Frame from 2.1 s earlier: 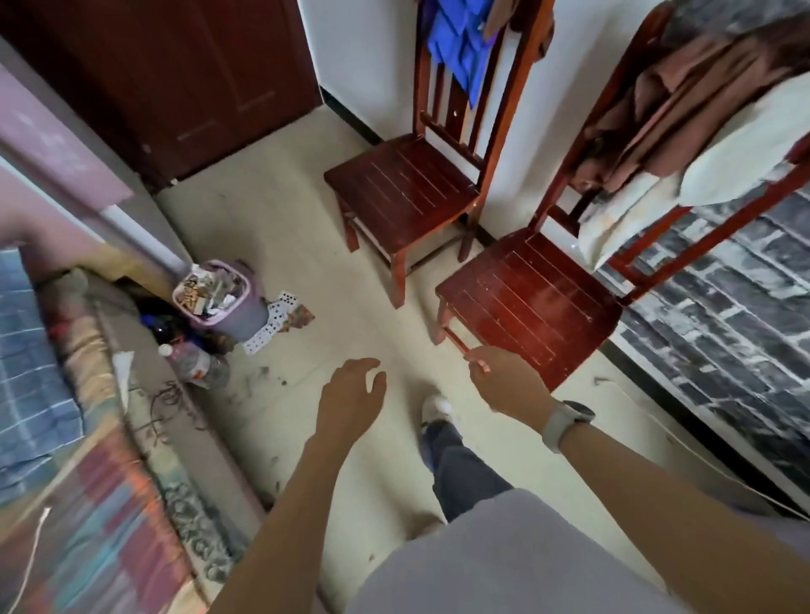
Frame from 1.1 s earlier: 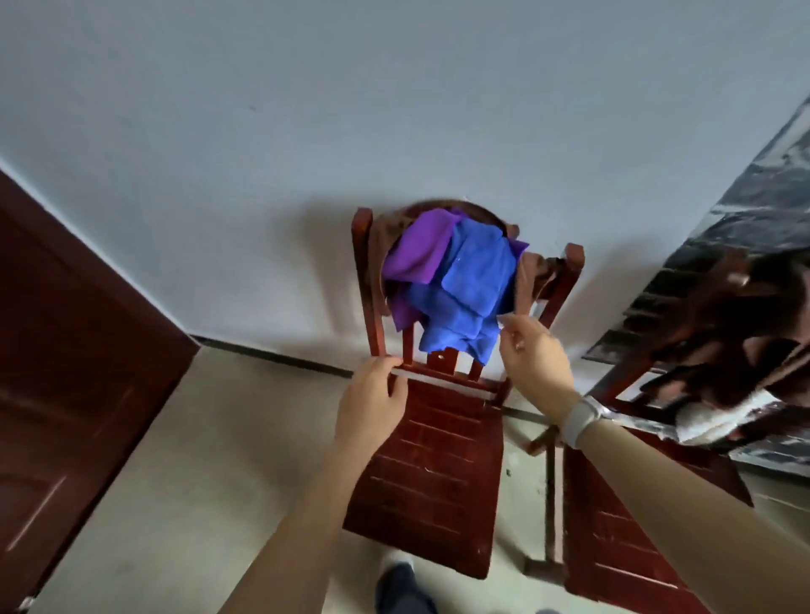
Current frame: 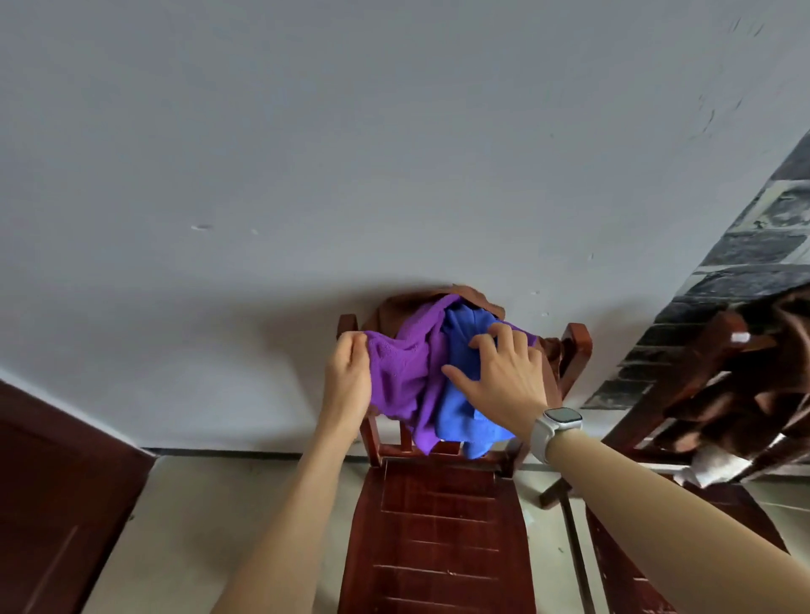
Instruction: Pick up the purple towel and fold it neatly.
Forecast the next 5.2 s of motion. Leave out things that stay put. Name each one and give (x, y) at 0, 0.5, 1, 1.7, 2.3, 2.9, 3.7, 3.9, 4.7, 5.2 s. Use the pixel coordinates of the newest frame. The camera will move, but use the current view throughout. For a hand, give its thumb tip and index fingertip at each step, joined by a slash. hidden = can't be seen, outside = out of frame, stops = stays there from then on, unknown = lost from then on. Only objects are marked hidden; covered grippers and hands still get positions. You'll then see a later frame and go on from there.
purple towel: (409, 367) (407, 351) (374, 310) (385, 403) (333, 470) (436, 462) (574, 554) (580, 558) outside outside
blue towel: (468, 380) (476, 388) (449, 367) (468, 386) (489, 391) (497, 376) stops
left hand: (358, 335)/(375, 348) (372, 277)/(379, 285) (299, 232)/(330, 229) (331, 354)/(347, 347) (334, 425)/(331, 418) (394, 418)/(355, 385) (475, 497)/(474, 499) (461, 493)/(462, 488) (452, 506)/(445, 488) (440, 596)/(450, 536)
right hand: (446, 367)/(474, 344) (475, 333)/(474, 304) (480, 335)/(490, 343) (460, 355)/(458, 320) (479, 336)/(486, 316) (453, 457)/(458, 450) (668, 529)/(659, 528) (718, 563)/(715, 555) outside (621, 613)/outside

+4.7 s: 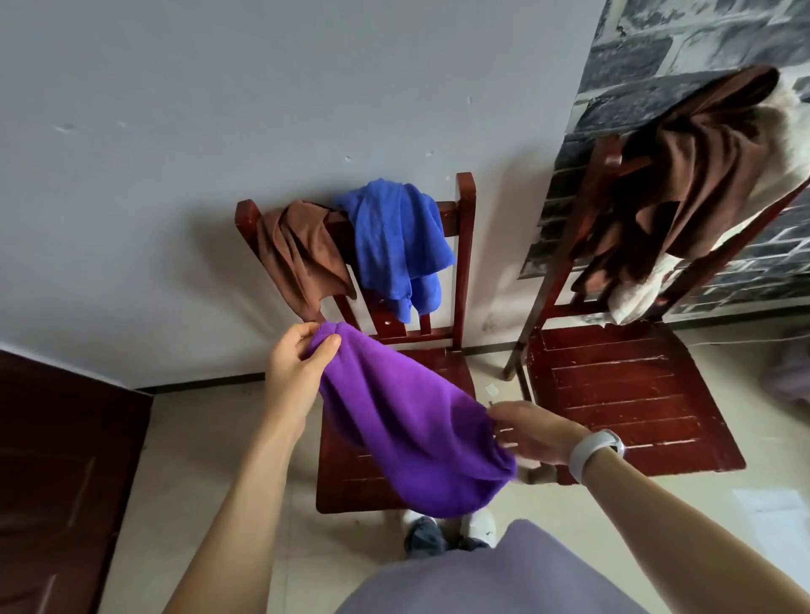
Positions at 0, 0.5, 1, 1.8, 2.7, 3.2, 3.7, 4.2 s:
purple towel: (415, 424) (431, 426) (433, 454) (439, 435) (424, 462) (396, 494) (402, 421) (409, 426)
left hand: (337, 336)/(330, 324) (351, 415)/(357, 370) (354, 419)/(366, 404) (347, 434)/(343, 425) (326, 461)/(316, 472) (300, 439)/(299, 448) (343, 361)/(335, 358) (335, 469)/(321, 466)
right hand: (484, 418)/(484, 422) (509, 408)/(503, 432) (522, 456)/(506, 454) (564, 432)/(546, 418) (554, 451)/(546, 444) (502, 453)/(499, 454) (470, 352)/(475, 347) (475, 475)/(476, 479)

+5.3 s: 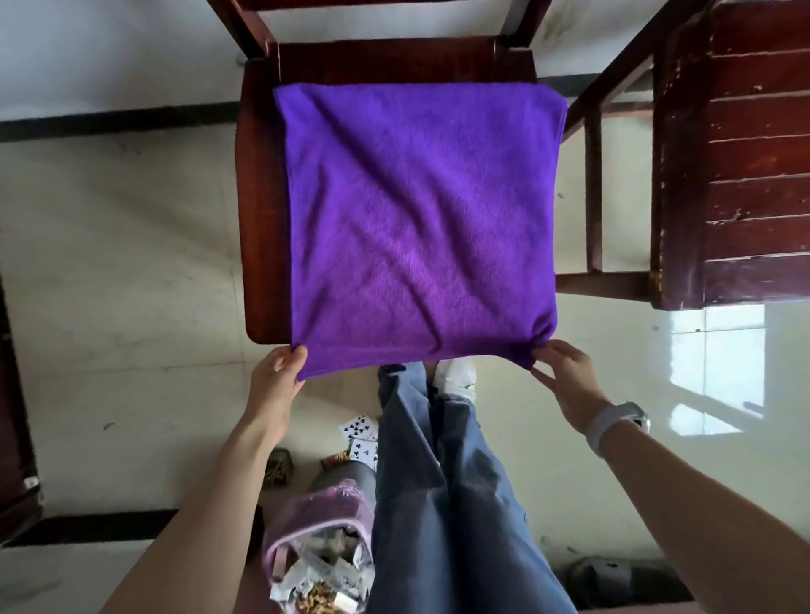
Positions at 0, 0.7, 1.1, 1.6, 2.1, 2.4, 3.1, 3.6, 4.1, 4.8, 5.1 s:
purple towel: (421, 225) (431, 219) (428, 223) (429, 227) (432, 187) (447, 98) (499, 37) (490, 197) outside (398, 231) (402, 252)
left hand: (303, 348)/(306, 350) (269, 321)/(264, 322) (257, 323)/(250, 333) (253, 331)/(252, 348) (166, 249)/(151, 259) outside unknown
right hand: (534, 356)/(530, 351) (613, 316)/(608, 344) (582, 342)/(592, 354) (595, 340)/(596, 346) (698, 249)/(715, 252) outside unknown

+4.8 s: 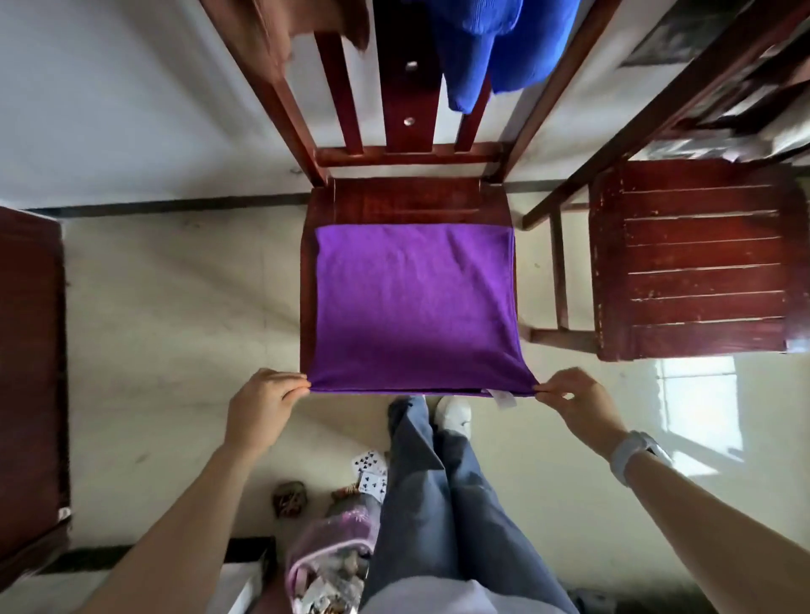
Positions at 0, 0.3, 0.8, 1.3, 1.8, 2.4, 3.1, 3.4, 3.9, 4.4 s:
purple towel: (418, 308) (417, 318) (415, 280) (418, 273) stops
left hand: (305, 389)/(307, 382) (316, 419)/(319, 415) (306, 275)/(310, 271) (316, 217)/(320, 217) (319, 218)/(314, 219) (319, 292)/(308, 289) (319, 293)/(307, 287) (354, 288)/(348, 263) (377, 249)/(361, 220) (362, 269)/(341, 242)
right hand: (539, 398)/(534, 388) (526, 421)/(524, 417) (531, 282)/(527, 279) (521, 221)/(520, 219) (504, 218)/(512, 215) (507, 302)/(510, 293) (511, 304)/(516, 298) (488, 290)/(495, 269) (442, 252)/(443, 225) (496, 247)/(500, 224)

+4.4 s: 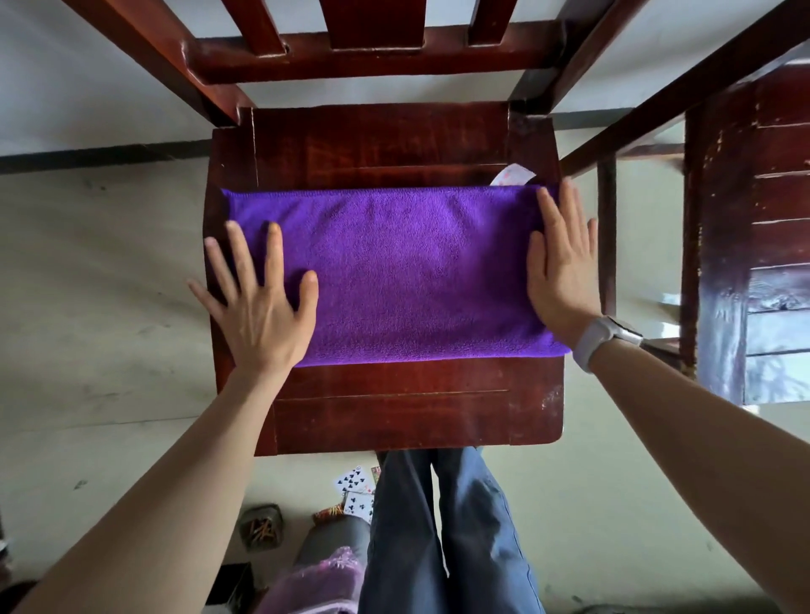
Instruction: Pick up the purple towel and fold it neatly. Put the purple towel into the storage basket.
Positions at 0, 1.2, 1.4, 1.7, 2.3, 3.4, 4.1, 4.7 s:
purple towel: (399, 273) (289, 276) (300, 282) (316, 272) (297, 282) (302, 277) (320, 276) (314, 329)
left hand: (310, 274)/(273, 227) (259, 316)/(286, 300) (226, 323)/(265, 314) (251, 309)/(255, 308) (235, 340)/(242, 337) (321, 337)/(269, 298) (241, 279)/(217, 258) (208, 294)/(291, 296)
right hand: (536, 233)/(543, 190) (317, 239)/(316, 241) (288, 197)/(290, 212) (281, 187)/(297, 173) (233, 191)/(229, 182) (322, 260)/(298, 220) (351, 264)/(381, 262) (317, 308)/(326, 265)

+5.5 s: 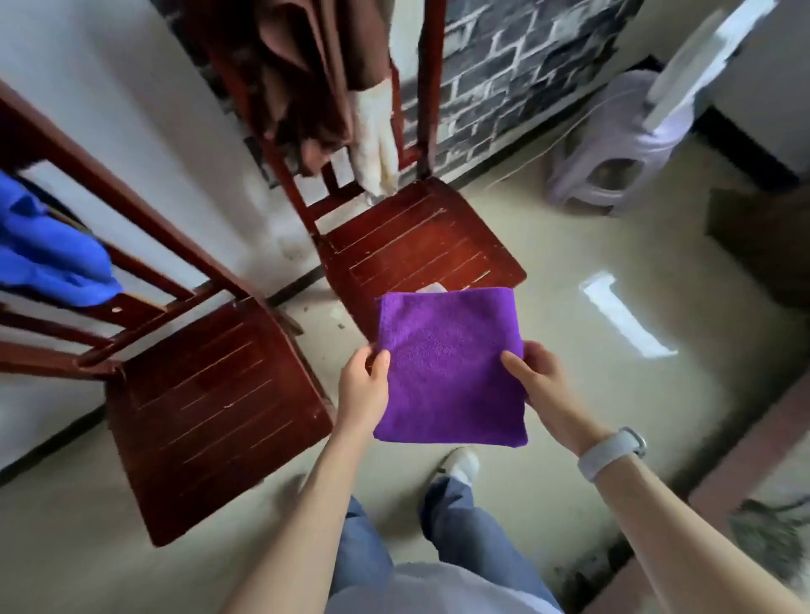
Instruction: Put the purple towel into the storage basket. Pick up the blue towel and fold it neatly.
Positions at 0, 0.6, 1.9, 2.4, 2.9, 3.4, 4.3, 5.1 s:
purple towel: (451, 367) outside outside outside outside outside outside hidden
left hand: (381, 347)/(383, 348) (758, 218)/(742, 233) outside outside outside outside outside (786, 501)/(724, 491)
right hand: (497, 351)/(495, 355) outside outside outside outside outside outside (790, 387)/(738, 398)

